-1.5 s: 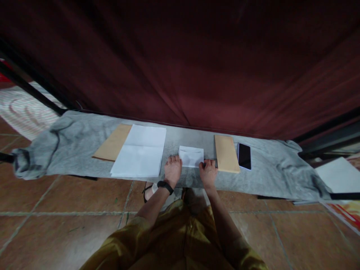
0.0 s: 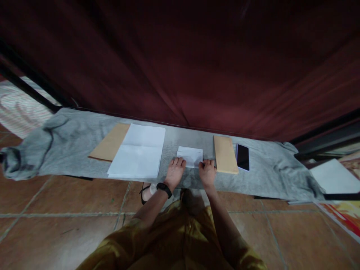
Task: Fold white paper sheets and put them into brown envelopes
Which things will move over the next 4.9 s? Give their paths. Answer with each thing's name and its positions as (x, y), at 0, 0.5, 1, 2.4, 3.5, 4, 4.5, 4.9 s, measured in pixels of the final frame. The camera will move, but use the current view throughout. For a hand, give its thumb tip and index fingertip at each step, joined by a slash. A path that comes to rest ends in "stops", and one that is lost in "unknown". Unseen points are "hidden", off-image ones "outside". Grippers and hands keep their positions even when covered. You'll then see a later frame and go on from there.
left hand: (183, 166)/(185, 164) (184, 165)/(185, 161) (184, 163)/(185, 158) (185, 160)/(185, 154) stops
right hand: (202, 163)/(203, 163) (203, 163)/(203, 163) (203, 162)/(203, 162) (202, 158)/(204, 160) (202, 158)/(205, 160) (202, 158)/(205, 160) (202, 158)/(204, 155) (194, 162)/(193, 156)

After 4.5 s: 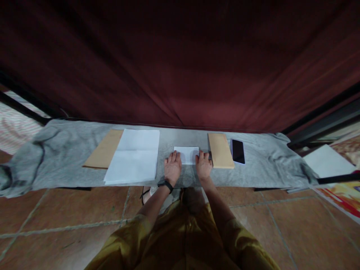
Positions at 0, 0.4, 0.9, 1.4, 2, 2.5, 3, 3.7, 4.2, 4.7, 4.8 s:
left hand: (179, 160)/(180, 154) (180, 161)/(180, 154) (178, 162)/(179, 154) (185, 168)/(186, 160) (187, 174)/(185, 163) (185, 174)/(184, 162) (183, 166)/(183, 157) (185, 163)/(187, 154) (185, 163)/(186, 153) (182, 163)/(185, 153) (181, 163)/(184, 152)
right hand: (198, 157)/(200, 153) (190, 162)/(189, 155) (190, 162)/(190, 155) (190, 163)/(191, 154) (196, 164)/(198, 155) (184, 159)/(184, 152) (187, 161)/(188, 152) (187, 161)/(188, 152) (194, 162)/(197, 153) (184, 157)/(184, 150) (182, 156)/(182, 150)

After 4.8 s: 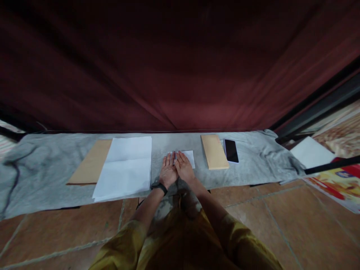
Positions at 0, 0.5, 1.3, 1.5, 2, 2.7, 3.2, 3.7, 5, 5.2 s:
left hand: (176, 168)/(178, 157) (178, 167)/(179, 157) (180, 167)/(179, 157) (180, 167)/(178, 157) (179, 171)/(174, 160) (178, 176)/(169, 164) (177, 176)/(169, 164) (177, 176)/(168, 164) (178, 167)/(172, 157) (177, 169)/(172, 158)
right hand: (176, 162)/(176, 155) (179, 161)/(178, 154) (185, 163)/(187, 154) (185, 163)/(187, 154) (185, 163)/(187, 154) (185, 163)/(187, 154) (181, 164)/(182, 156) (187, 167)/(187, 158) stops

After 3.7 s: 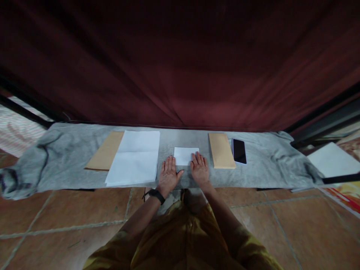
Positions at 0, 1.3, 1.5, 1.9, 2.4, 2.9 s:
left hand: (182, 171)/(174, 159) (183, 162)/(179, 152) (183, 164)/(178, 154) (181, 165)/(181, 158) (176, 161)/(179, 155) (178, 158)/(176, 150)
right hand: (192, 163)/(193, 155) (194, 163)/(194, 154) (194, 163)/(195, 155) (189, 167)/(188, 160) (189, 168)/(184, 162) (188, 166)/(184, 160)

